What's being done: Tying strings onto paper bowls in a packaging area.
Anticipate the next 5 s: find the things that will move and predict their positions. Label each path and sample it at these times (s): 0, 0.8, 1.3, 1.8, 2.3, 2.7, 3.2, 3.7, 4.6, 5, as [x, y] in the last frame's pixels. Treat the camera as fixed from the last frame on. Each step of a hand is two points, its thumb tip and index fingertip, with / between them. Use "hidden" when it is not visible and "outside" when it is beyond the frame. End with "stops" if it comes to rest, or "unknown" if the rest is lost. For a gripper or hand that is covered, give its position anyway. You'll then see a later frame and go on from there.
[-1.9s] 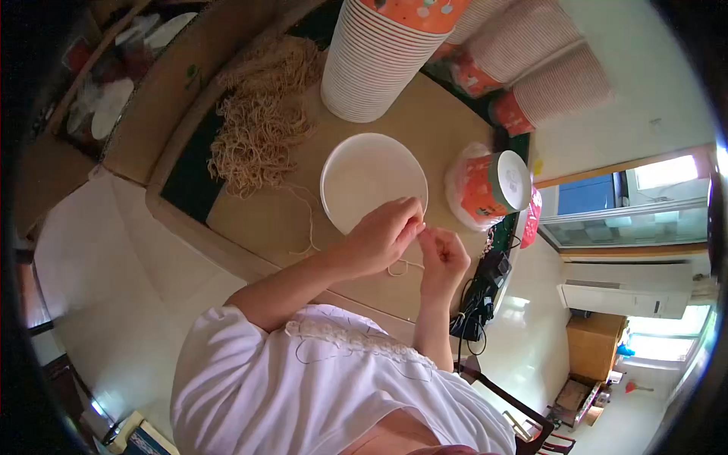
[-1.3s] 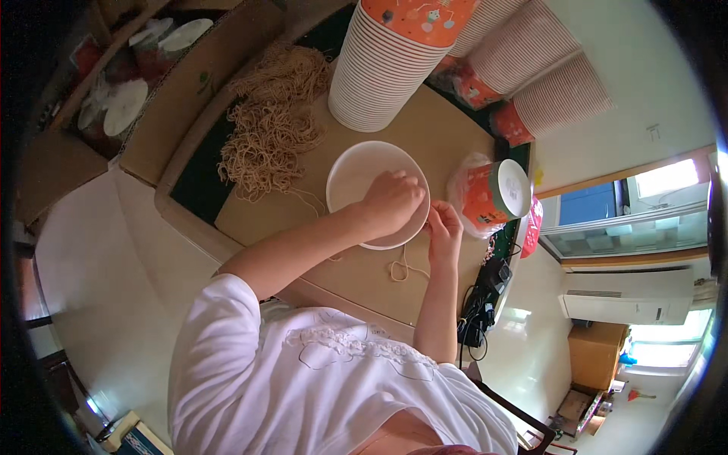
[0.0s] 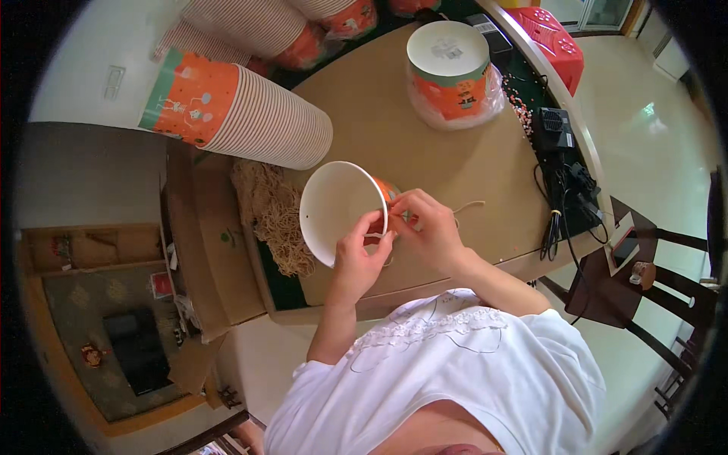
white and orange paper bowl: [347, 213] [352, 205] [368, 204] [358, 218] [358, 218] [358, 218] [356, 204] [360, 197] stops
piece of tan twine: [462, 208] [399, 215] [397, 209] [395, 275] [396, 275] [394, 280] [393, 264] [409, 232] [393, 227] [387, 220]
left hand: [387, 234]/[383, 212] [381, 212]/[379, 211] [372, 199]/[380, 200] [382, 206]/[375, 195] [388, 214]/[384, 209] [383, 219]/[371, 213] [385, 231]/[376, 225] [431, 245]/[431, 227] [395, 229]/[394, 230] [382, 216]/[379, 227]
right hand: [397, 218]/[399, 212] [412, 217]/[410, 208] [392, 284]/[370, 278] [410, 208]/[410, 201] [405, 212]/[401, 198] [396, 213]/[399, 207] [397, 202]/[400, 200] [390, 208]/[398, 205] [403, 194]/[404, 195] [405, 194]/[406, 193]

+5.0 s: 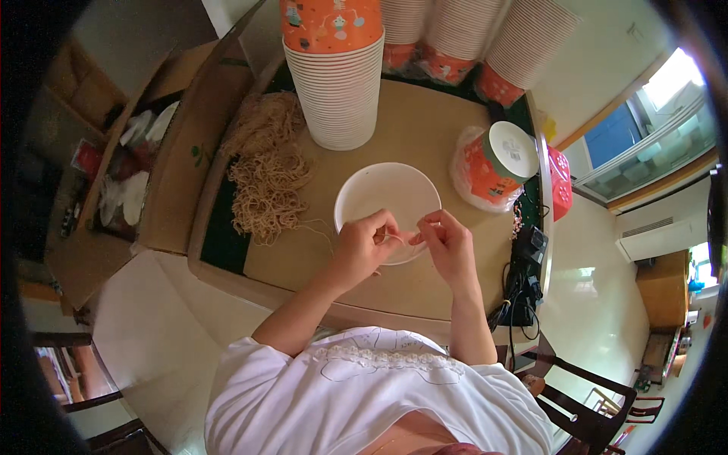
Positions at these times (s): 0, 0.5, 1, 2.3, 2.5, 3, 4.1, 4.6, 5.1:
piece of tan twine: [397, 239] [409, 246] [409, 241] [374, 271] stops
left hand: [400, 233]/[390, 241] [410, 243]/[419, 241] [414, 246]/[414, 246] [397, 240]/[400, 237] [399, 237]/[402, 235] [404, 242]/[404, 239] [396, 228]/[398, 226] [391, 224]/[398, 217] [386, 222]/[388, 219]
right hand: [422, 227]/[422, 227] [421, 228]/[422, 226] [423, 225]/[423, 225] [419, 227]/[417, 226] [417, 229]/[415, 229] [415, 236]/[414, 235] [414, 238]/[414, 223] [407, 231]/[410, 229] [395, 236]/[402, 225]

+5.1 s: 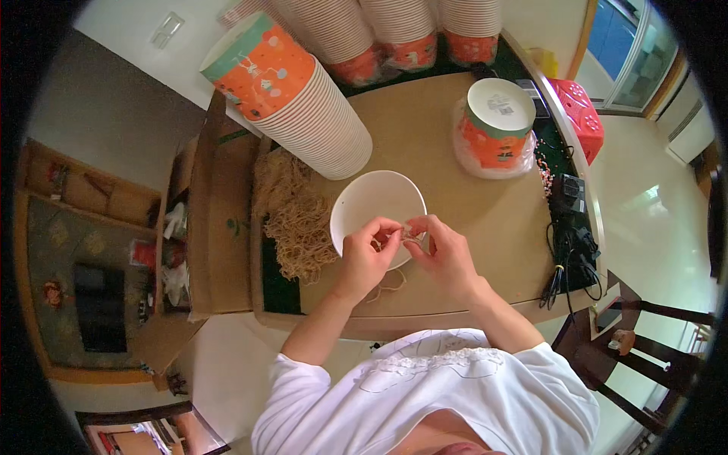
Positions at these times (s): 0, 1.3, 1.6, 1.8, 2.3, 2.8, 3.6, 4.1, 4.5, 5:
white and orange paper bowl: [378, 215] [378, 215] [378, 215] [378, 215] [378, 215] [378, 215] [378, 215] [385, 217] [380, 223] [438, 218]
piece of tan twine: [398, 282] [398, 284] [398, 284] [398, 284] [398, 284] [399, 284] [400, 283] [397, 254] [387, 241] [398, 253]
left hand: [397, 232]/[398, 229] [397, 235]/[400, 226] [398, 235]/[398, 234] [395, 232]/[397, 230] [394, 235]/[396, 231] [399, 238]/[399, 238] [391, 231]/[388, 230] [389, 252]/[385, 252] [356, 236]/[350, 237] [377, 203]/[376, 201]
right hand: [409, 242]/[412, 230] [412, 239]/[416, 235] [412, 239]/[416, 234] [411, 240]/[414, 236] [413, 239]/[414, 236] [416, 242]/[416, 239] [411, 242]/[413, 239] [416, 253]/[413, 251] [431, 253]/[426, 250] [415, 274]/[420, 272]

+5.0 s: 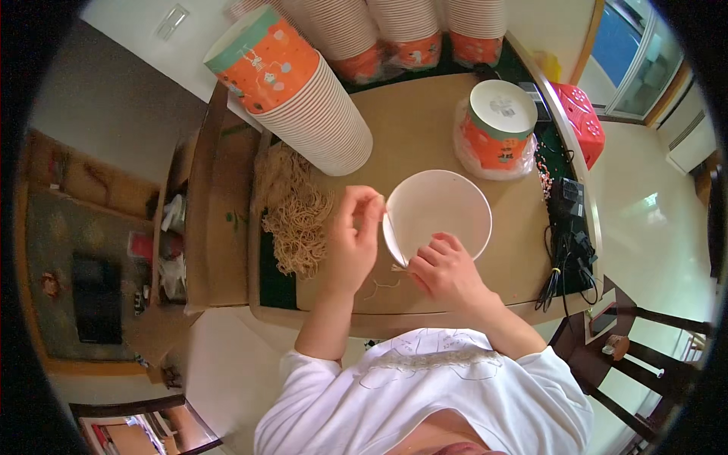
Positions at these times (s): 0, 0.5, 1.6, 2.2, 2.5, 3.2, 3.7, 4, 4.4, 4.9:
white and orange paper bowl: [438, 217] [449, 215] [406, 218] [400, 217] [400, 217] [400, 217] [400, 217] [399, 218] [381, 219] [388, 221]
piece of tan twine: [397, 250] [395, 235] [426, 265] [456, 247] [452, 250] [437, 247] [443, 240] [449, 240] [420, 243] [426, 250]
left hand: [377, 200]/[377, 198] [437, 248]/[430, 235] [409, 276]/[404, 272] [448, 237]/[446, 245] [439, 227]/[445, 222] [431, 240]/[427, 252] [437, 237]/[433, 241] [446, 241]/[441, 222] [417, 246]/[420, 223] [423, 251]/[429, 229]
right hand: [413, 272]/[417, 270] [418, 259]/[405, 244] [516, 189]/[516, 181] [472, 228]/[471, 218] [464, 234]/[464, 225] [441, 250]/[445, 247] [446, 243]/[447, 241] [465, 227]/[467, 226] [432, 234]/[433, 230] [435, 239]/[438, 236]

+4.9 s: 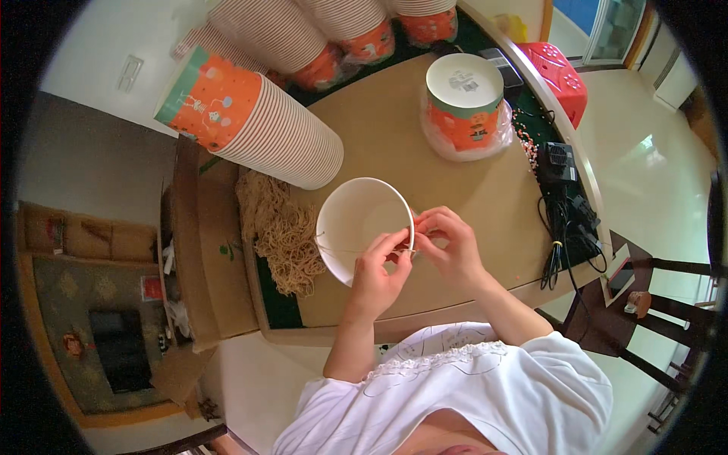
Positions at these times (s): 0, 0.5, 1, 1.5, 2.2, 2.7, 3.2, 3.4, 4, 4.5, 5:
white and orange paper bowl: [364, 229] [362, 231] [345, 240] stops
piece of tan twine: [409, 250] [421, 243] [416, 235] [412, 234] [413, 238] [411, 232] [412, 232] [410, 234] [396, 231] [396, 236] [398, 237]
left hand: [407, 252]/[409, 229] [404, 236]/[402, 233] [412, 248]/[406, 243] [407, 248]/[401, 231] [411, 243]/[403, 243] [411, 249]/[412, 238] [411, 248]/[411, 242] [406, 237]/[405, 238] [395, 236]/[397, 236] [390, 238]/[395, 231] [390, 242]/[394, 230]
right hand: [417, 237]/[419, 233] [422, 223]/[419, 215] [421, 224]/[418, 217] [416, 224]/[417, 219] [418, 226]/[417, 221] [417, 226]/[416, 224] [416, 225]/[415, 222] [416, 229]/[413, 226] [409, 239]/[401, 230] [406, 239]/[409, 236] [405, 240]/[406, 237]

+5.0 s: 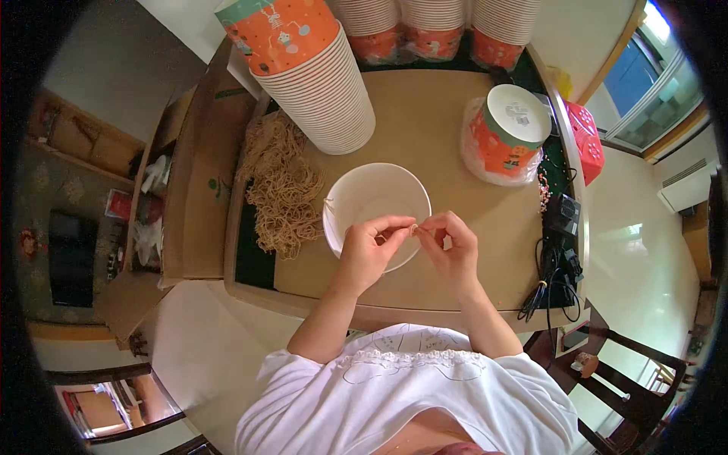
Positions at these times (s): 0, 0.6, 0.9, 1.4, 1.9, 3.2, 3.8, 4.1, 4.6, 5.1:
piece of tan twine: [414, 229] [412, 230] [407, 228] [405, 228] [401, 225] stops
left hand: [404, 230]/[411, 220] [402, 230]/[406, 225] [398, 230]/[402, 224] [398, 228]/[401, 223] [392, 222]/[394, 216] [392, 228]/[395, 221] [395, 222]/[394, 220] [395, 222]/[394, 221] [393, 221]/[391, 223] [399, 229]/[395, 226]
right hand: [419, 234]/[423, 231] [417, 234]/[421, 230] [415, 235]/[417, 229] [410, 233]/[411, 229] [413, 234]/[413, 230] [407, 231]/[409, 226] [409, 232]/[412, 226] [406, 232]/[410, 228] [408, 233]/[409, 232] [414, 230]/[416, 225]

